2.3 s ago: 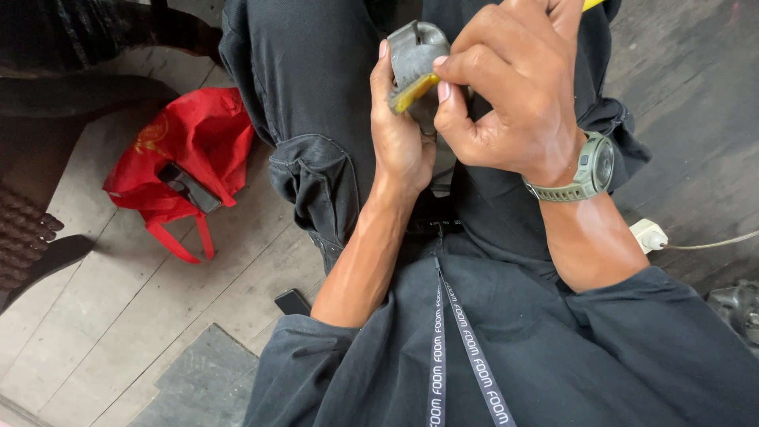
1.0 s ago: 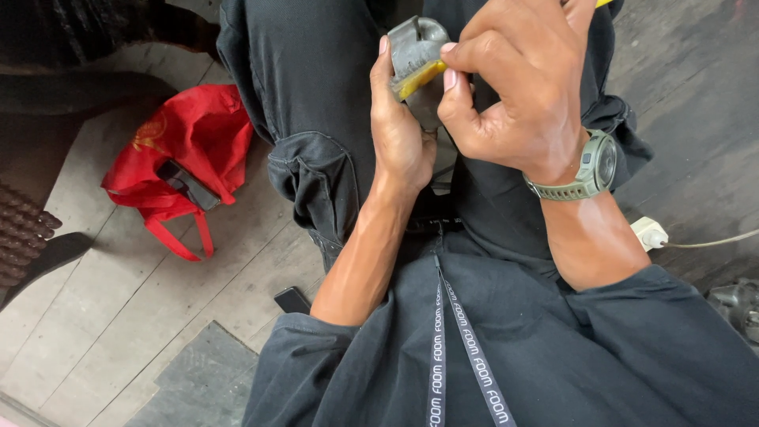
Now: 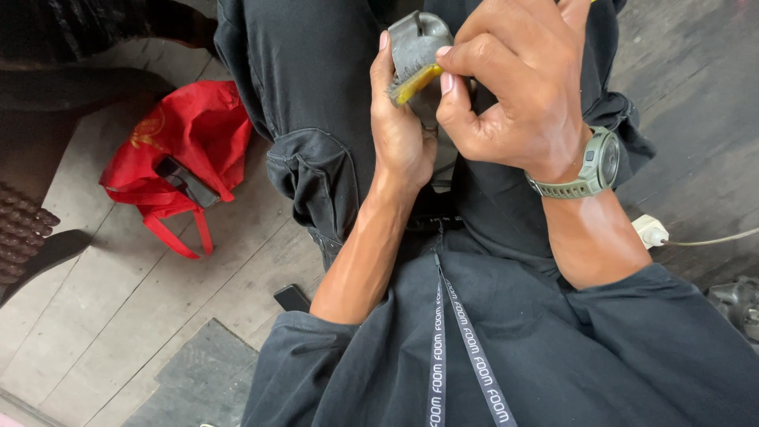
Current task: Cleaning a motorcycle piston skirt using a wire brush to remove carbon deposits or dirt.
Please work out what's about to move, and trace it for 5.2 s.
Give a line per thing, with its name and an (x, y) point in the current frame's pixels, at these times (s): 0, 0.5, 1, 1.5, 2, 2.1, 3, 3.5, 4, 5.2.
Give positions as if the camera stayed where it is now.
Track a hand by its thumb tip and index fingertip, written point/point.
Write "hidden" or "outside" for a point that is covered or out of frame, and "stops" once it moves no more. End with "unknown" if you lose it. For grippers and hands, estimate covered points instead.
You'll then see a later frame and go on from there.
yellow wire brush: (419, 82) (416, 82) (417, 78) (420, 72) (415, 82) (418, 75) (420, 74) (416, 75) (425, 62) (424, 61)
right hand: (447, 72)/(446, 71) (445, 71)/(447, 71) (449, 70)/(448, 64) (450, 66)/(450, 59) (448, 70)/(448, 68) (450, 66)/(450, 62) (451, 67)/(451, 62) (447, 64)/(448, 60) (452, 57)/(453, 52) (450, 57)/(451, 49)

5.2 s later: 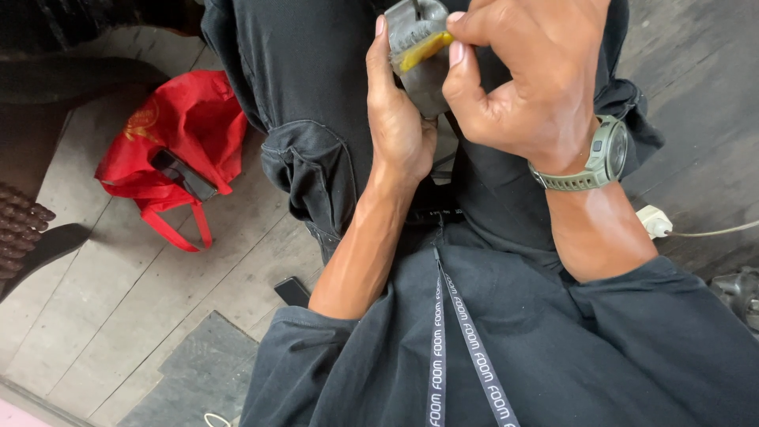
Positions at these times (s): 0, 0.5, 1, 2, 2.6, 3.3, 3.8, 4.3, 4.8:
yellow wire brush: (426, 50) (417, 71) (421, 65) (421, 70) (434, 49) (429, 55) (427, 58) (419, 71) (421, 62)
right hand: (453, 46)/(455, 37) (449, 59)/(449, 53) (453, 54)/(452, 48) (454, 59)/(452, 49) (463, 45)/(463, 31) (460, 45)/(459, 34) (456, 51)/(456, 39) (451, 59)/(451, 51) (451, 53)/(453, 44)

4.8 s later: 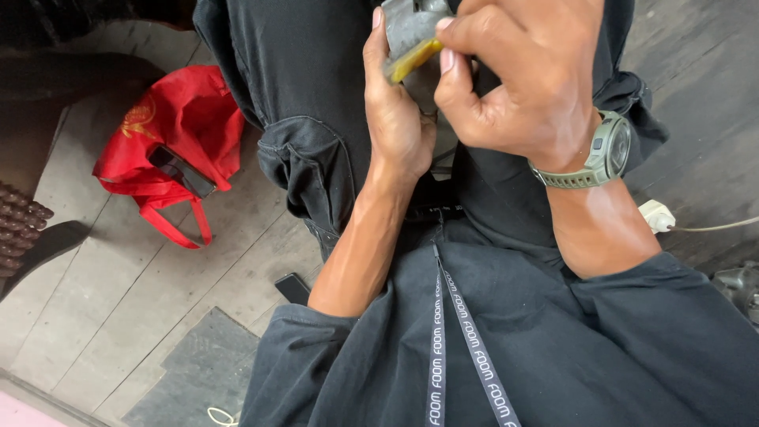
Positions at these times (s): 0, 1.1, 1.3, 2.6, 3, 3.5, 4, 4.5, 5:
yellow wire brush: (415, 59) (417, 52) (411, 66) (420, 50) (416, 55) (410, 63) (412, 55) (420, 43) (413, 55)
right hand: (446, 50)/(447, 41) (447, 43)/(446, 33) (444, 53)/(444, 44) (449, 41)/(451, 34) (448, 46)/(447, 36) (443, 48)/(443, 42) (443, 44)/(443, 37) (450, 35)/(449, 26) (444, 45)/(444, 36)

